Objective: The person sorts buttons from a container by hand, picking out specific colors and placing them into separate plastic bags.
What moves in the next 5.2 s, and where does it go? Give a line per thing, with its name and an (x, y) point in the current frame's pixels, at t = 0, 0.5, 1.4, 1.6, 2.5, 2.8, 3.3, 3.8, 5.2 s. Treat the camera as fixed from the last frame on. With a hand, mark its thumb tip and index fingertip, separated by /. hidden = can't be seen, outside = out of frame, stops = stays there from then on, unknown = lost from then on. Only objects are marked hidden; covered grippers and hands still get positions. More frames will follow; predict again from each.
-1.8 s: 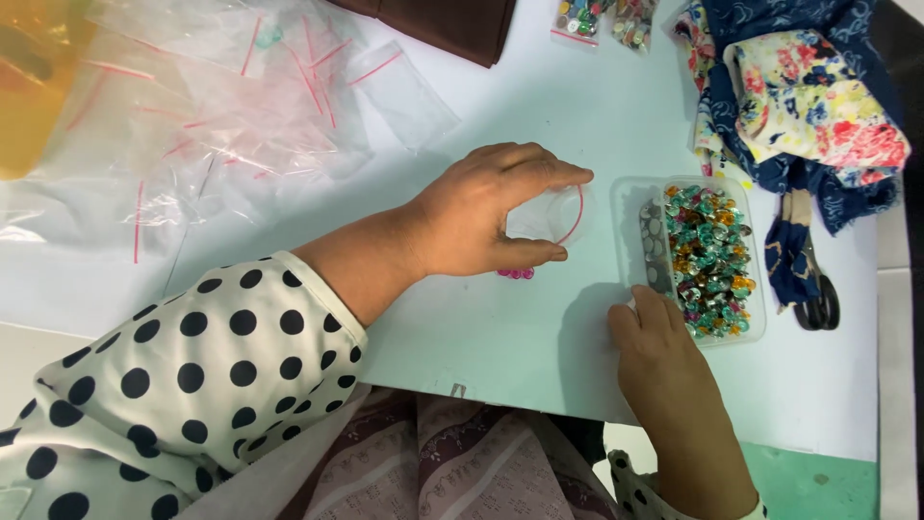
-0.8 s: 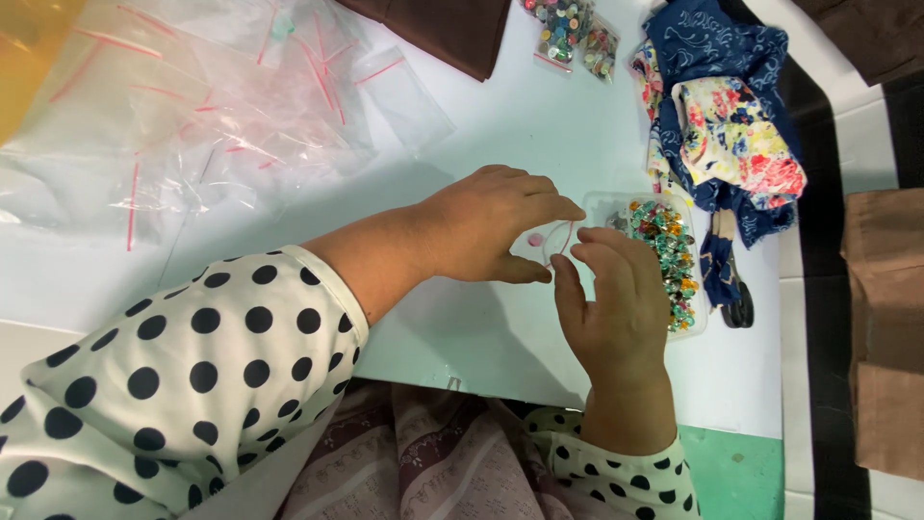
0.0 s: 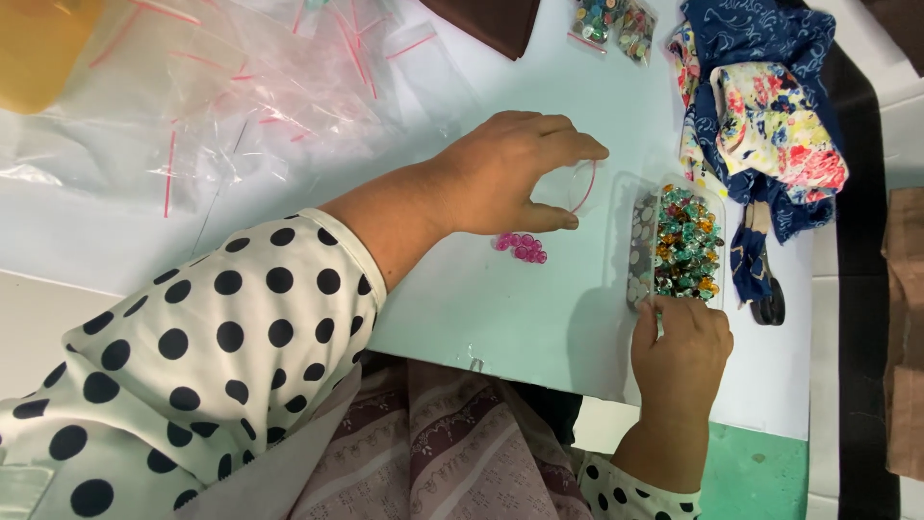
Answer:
small clear zip bag with red seal: (563, 186) (564, 180) (572, 170) (568, 170) (569, 229) (565, 171) (557, 130) (564, 205) (560, 186)
translucent pink button: hidden hidden hidden (549, 253) (601, 235) hidden hidden hidden hidden
translucent pink button: hidden hidden hidden hidden hidden (567, 251) (600, 246) (635, 240) hidden
translucent pink button: hidden hidden hidden hidden hidden (546, 262) (546, 262) (546, 262) (616, 236)
left hand: (568, 226)/(601, 158) (574, 208)/(599, 149) (585, 206)/(608, 138) (576, 210)/(602, 141) (571, 264)/(606, 205) (575, 210)/(593, 139) (570, 147)/(576, 93) (573, 245)/(601, 176) (570, 228)/(592, 159)
right hand: (649, 306)/(655, 305) (536, 257)/(540, 224) (551, 259)/(544, 232) (559, 259)/(545, 242) (602, 242)/(612, 240) (591, 254)/(595, 247) (541, 269)/(531, 260) (625, 247)/(624, 251) (610, 245)/(610, 247)

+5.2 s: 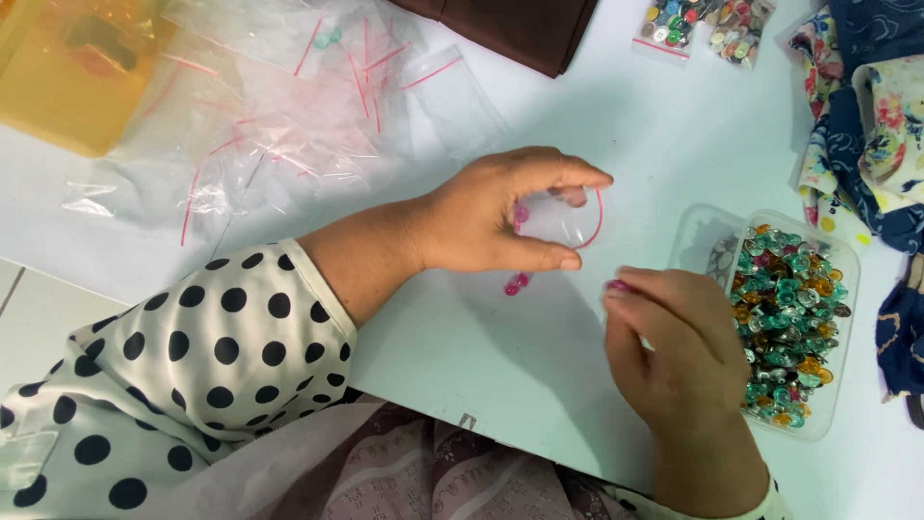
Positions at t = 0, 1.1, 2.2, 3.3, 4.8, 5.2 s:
small clear zip bag with red seal: (560, 217) (565, 210) (583, 229) (633, 224) stops
left hand: (572, 269)/(602, 186) (582, 257)/(607, 169) (592, 278)/(620, 196) (602, 252)/(607, 258) (594, 262)/(609, 238) (597, 270)/(615, 238)
right hand: (615, 296)/(610, 300) (532, 312)/(505, 307) (636, 306)/(646, 301) (627, 263)/(633, 259) (595, 277)/(630, 252) (600, 276)/(615, 259)

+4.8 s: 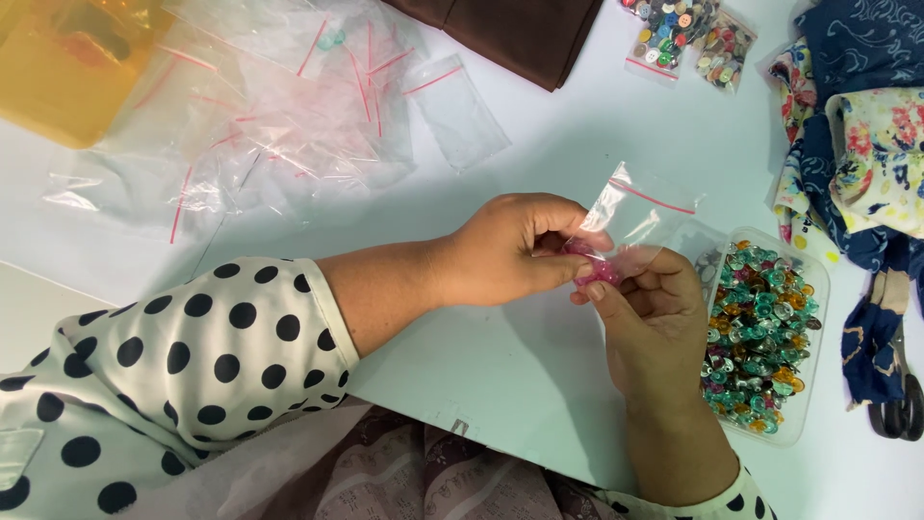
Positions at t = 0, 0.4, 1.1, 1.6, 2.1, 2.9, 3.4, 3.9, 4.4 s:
small clear zip bag with red seal: (630, 225) (628, 226) (634, 246) (630, 239) (623, 226) (622, 229) (619, 225) (612, 252) (510, 367)
left hand: (588, 267)/(603, 245) (591, 275)/(609, 244) (582, 284)/(609, 237) (595, 285)/(611, 255) (593, 261)/(611, 221) (586, 281)/(614, 182) (587, 256)/(615, 189) (580, 231)/(587, 235) (476, 375)/(476, 379)
right hand: (587, 283)/(621, 259) (592, 281)/(606, 265) (599, 284)/(615, 268) (597, 278)/(609, 273) (586, 284)/(611, 263) (614, 276)/(651, 240) (607, 271)/(629, 241) (598, 257)/(613, 259) (542, 365)/(529, 362)

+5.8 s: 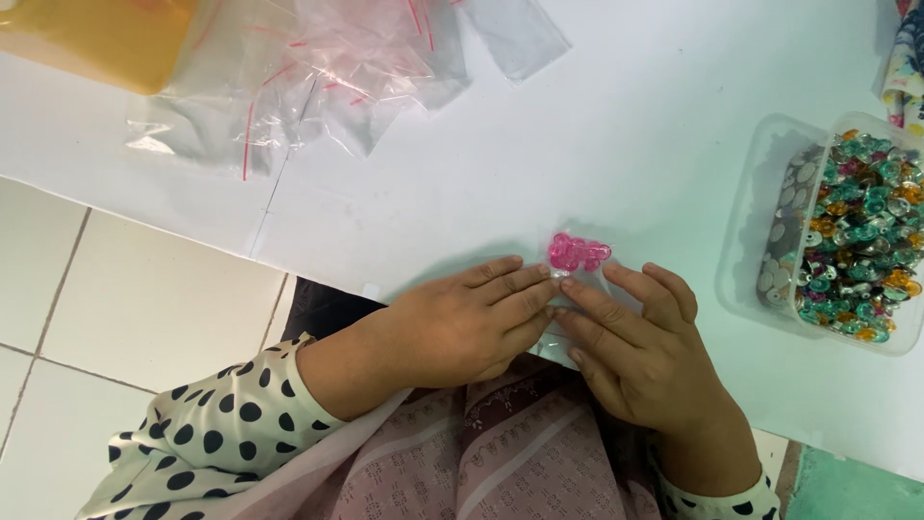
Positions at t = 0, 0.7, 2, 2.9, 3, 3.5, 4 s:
left hand: (531, 344)/(551, 311) (506, 350)/(546, 331) (500, 354)/(553, 322) (507, 353)/(549, 321) (504, 357)/(549, 325) (494, 356)/(543, 328) (486, 355)/(540, 328)
right hand: (575, 341)/(559, 312) (588, 318)/(594, 314) (568, 323)/(567, 308) (579, 319)/(585, 301) (583, 315)/(585, 301) (593, 324)/(588, 311) (529, 387)/(564, 298)

